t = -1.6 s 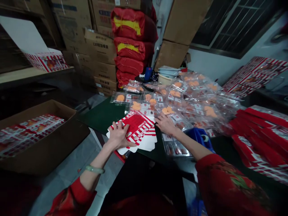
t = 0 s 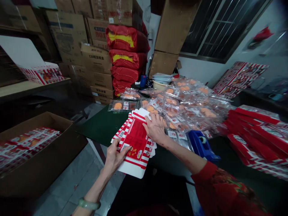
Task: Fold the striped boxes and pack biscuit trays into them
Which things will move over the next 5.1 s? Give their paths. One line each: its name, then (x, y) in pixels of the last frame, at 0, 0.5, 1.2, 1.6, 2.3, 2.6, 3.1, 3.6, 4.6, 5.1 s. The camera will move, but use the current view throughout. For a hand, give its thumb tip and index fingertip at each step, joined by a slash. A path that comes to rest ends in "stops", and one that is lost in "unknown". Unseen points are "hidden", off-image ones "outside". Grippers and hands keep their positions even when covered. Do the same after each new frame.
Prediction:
red and white striped box: (137, 142) (149, 157) (182, 197) (163, 176) (167, 202) (167, 203) (168, 204) (166, 199) (164, 204) (165, 206)
left hand: (129, 146)/(122, 144) (131, 130)/(123, 120) outside/(187, 207) (178, 202)/(167, 182) (158, 188)/(159, 189) (155, 188)/(150, 168) (157, 179)/(156, 163) (161, 170)/(161, 156) (156, 171)/(158, 171) (155, 178)/(163, 183)

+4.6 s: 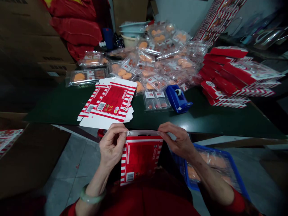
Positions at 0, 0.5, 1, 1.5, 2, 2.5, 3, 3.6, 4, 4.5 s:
red and white striped box: (141, 156) (142, 157) (140, 160) (138, 161) (135, 160) (140, 156) (141, 156) (145, 160) (151, 141) (160, 148)
left hand: (125, 134)/(127, 133) (123, 140)/(131, 142) (136, 135)/(137, 141) (126, 135)/(133, 140) (135, 144)/(133, 140) (132, 140)/(133, 139) (135, 139)/(135, 138) (140, 142)/(139, 140) (145, 145)/(147, 144) (157, 153)/(161, 153)
right hand: (162, 134)/(158, 136) (152, 139)/(152, 139) (147, 141)/(147, 146) (146, 139)/(137, 141) (143, 158)/(139, 128) (182, 114)/(178, 114) (187, 95)/(187, 98) (186, 106)/(183, 107) (179, 137)/(182, 146) (168, 145)/(170, 155)

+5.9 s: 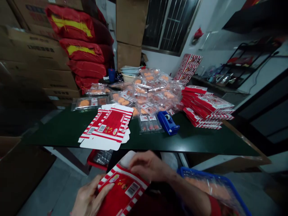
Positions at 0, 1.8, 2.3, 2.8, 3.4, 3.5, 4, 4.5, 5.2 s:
red and white striped box: (121, 189) hidden (125, 163) (142, 167) (151, 176) (150, 177) (147, 179) (147, 182) (143, 176)
clear wrapped biscuit tray: (148, 108) (127, 139) (138, 142) (231, 110) (193, 147) (189, 148) hidden hidden (148, 154)
right hand: (132, 162)/(133, 165) (149, 145)/(144, 137) (155, 152)/(146, 151) (257, 125)/(257, 118) (210, 141)/(216, 145) (208, 140)/(219, 139) unknown

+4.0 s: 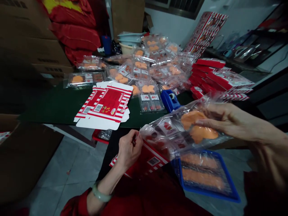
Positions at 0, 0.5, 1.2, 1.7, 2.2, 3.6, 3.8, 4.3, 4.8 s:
red and white striped box: (145, 157) (145, 160) (141, 155) (137, 154) (134, 154) (133, 153) (136, 154) (134, 154) (133, 155)
left hand: (140, 134)/(142, 139) (141, 138)/(143, 133) (140, 137)/(138, 132) (134, 138)/(126, 128) (132, 139)/(126, 132) (119, 140)/(121, 137) (117, 138)/(120, 136) (116, 135)/(122, 137) (122, 138)/(120, 133)

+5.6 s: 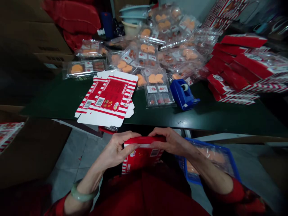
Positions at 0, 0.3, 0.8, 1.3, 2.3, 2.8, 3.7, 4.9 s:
red and white striped box: (142, 155) (142, 155) (141, 158) (141, 158) (139, 156) (142, 154) (143, 153) (153, 143)
left hand: (138, 143)/(143, 139) (138, 139)/(142, 140) (132, 148)/(142, 141) (137, 139)/(142, 143) (134, 145)/(139, 143) (137, 141)/(141, 140) (137, 141)/(140, 139) (150, 152)/(154, 152)
right hand: (148, 145)/(147, 142) (150, 140)/(146, 142) (151, 143)/(143, 142) (155, 140)/(146, 140) (155, 144)/(150, 140) (196, 93)/(195, 96) (197, 97)/(193, 98) (156, 141)/(161, 152)

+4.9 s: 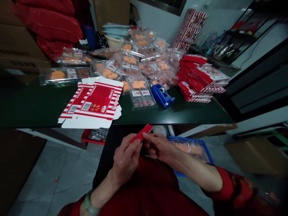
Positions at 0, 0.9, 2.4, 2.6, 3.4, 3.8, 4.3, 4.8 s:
red and white striped box: (140, 137) (174, 143) (215, 58) (220, 69) stops
red and white striped box: (98, 101) (98, 101) (98, 101) (98, 101) (99, 94) (115, 135) (131, 136) (136, 135)
right hand: (142, 132)/(147, 142) (227, 146)/(202, 146) (229, 54)/(226, 57) unknown

